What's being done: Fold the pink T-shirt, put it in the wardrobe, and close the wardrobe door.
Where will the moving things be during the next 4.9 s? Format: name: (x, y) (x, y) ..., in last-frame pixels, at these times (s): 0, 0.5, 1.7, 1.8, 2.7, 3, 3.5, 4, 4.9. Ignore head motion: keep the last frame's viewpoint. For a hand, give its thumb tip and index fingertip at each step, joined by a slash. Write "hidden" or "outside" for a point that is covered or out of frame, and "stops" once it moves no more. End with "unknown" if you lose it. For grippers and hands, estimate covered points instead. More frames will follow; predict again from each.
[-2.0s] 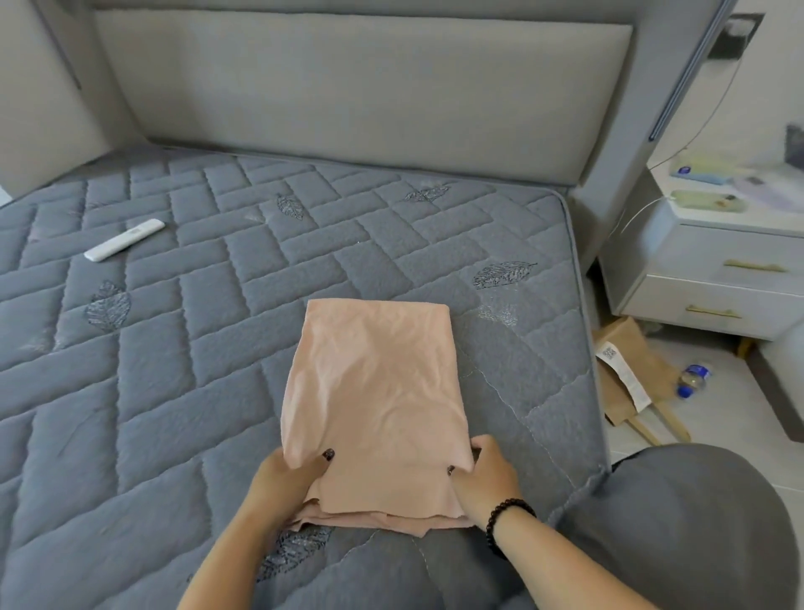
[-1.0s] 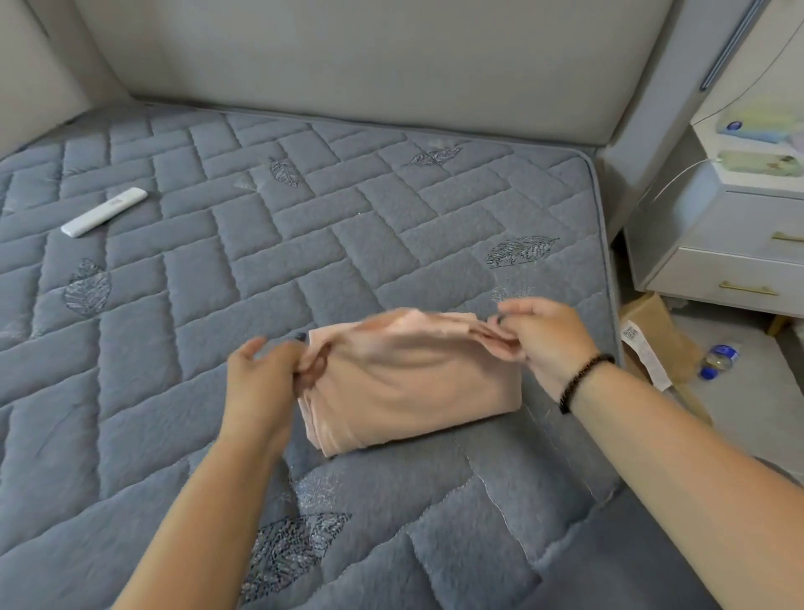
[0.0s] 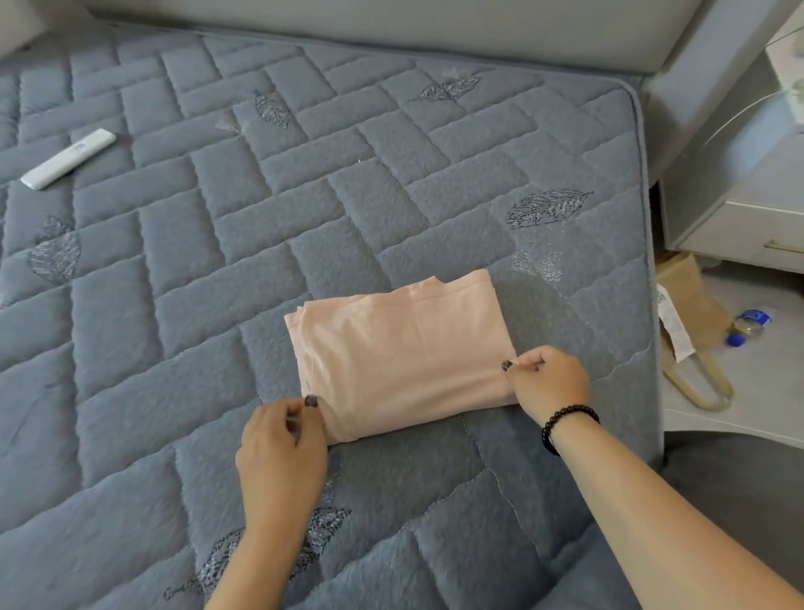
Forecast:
pink T-shirt: (402, 355) (402, 356) (682, 451) (787, 475) hidden hidden hidden hidden hidden
left hand: (310, 399)/(316, 417) (310, 337)/(307, 352) (556, 376)/(556, 358) (638, 384)/(632, 363) unknown
right hand: (513, 365)/(512, 366) (494, 311)/(493, 314) (799, 420)/outside outside unknown

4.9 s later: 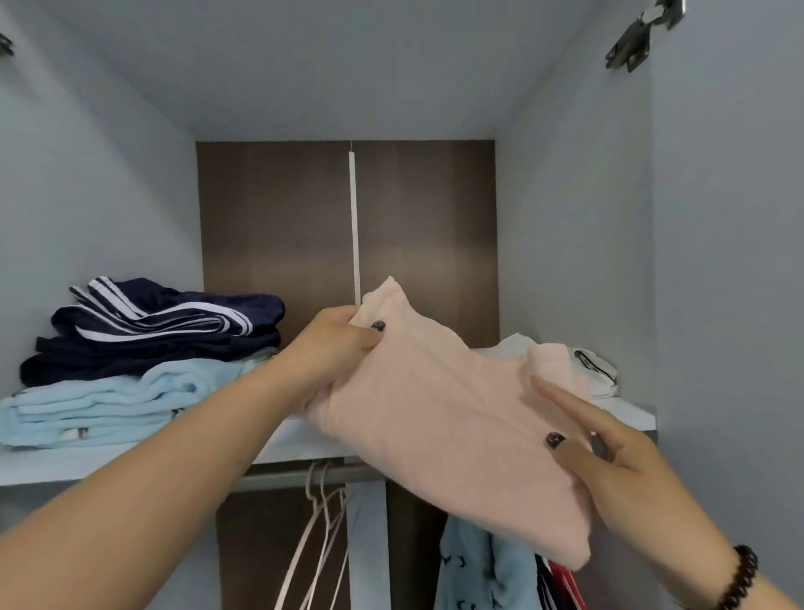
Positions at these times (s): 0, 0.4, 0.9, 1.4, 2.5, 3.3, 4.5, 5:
pink T-shirt: (459, 421) (478, 352) (512, 352) (519, 355) (519, 356) (539, 356) stops
left hand: (381, 330)/(382, 337) (428, 249)/(416, 267) (490, 271)/(479, 288) (501, 280)/(492, 278) (490, 333)/(462, 307) outside unknown
right hand: (547, 438)/(534, 376) (531, 361)/(523, 338) (534, 366)/(552, 344) (535, 362)/(553, 347) (531, 352)/(542, 316) outside unknown

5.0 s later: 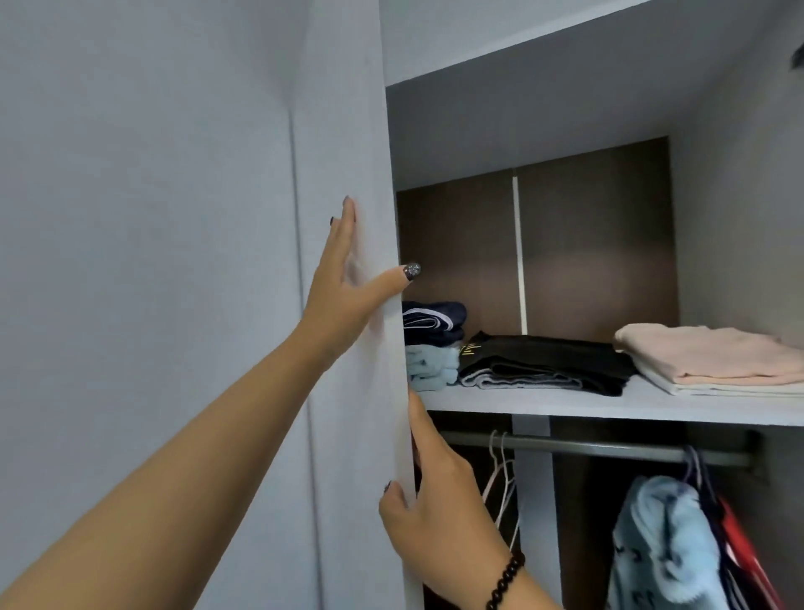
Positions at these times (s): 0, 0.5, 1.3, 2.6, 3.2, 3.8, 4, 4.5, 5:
plain white wardrobe door: (356, 352) (399, 305) (410, 321) (416, 363) stops
white wardrobe door with black handle: outside outside outside outside outside outside outside (793, 309) (702, 310)
left hand: (408, 260)/(351, 193) (514, 284)/(451, 218) (525, 286)/(472, 232) (788, 370)/(719, 266) unknown
right hand: (376, 480)/(399, 372) (500, 426)/(512, 374) (515, 395)/(520, 360) outside unknown

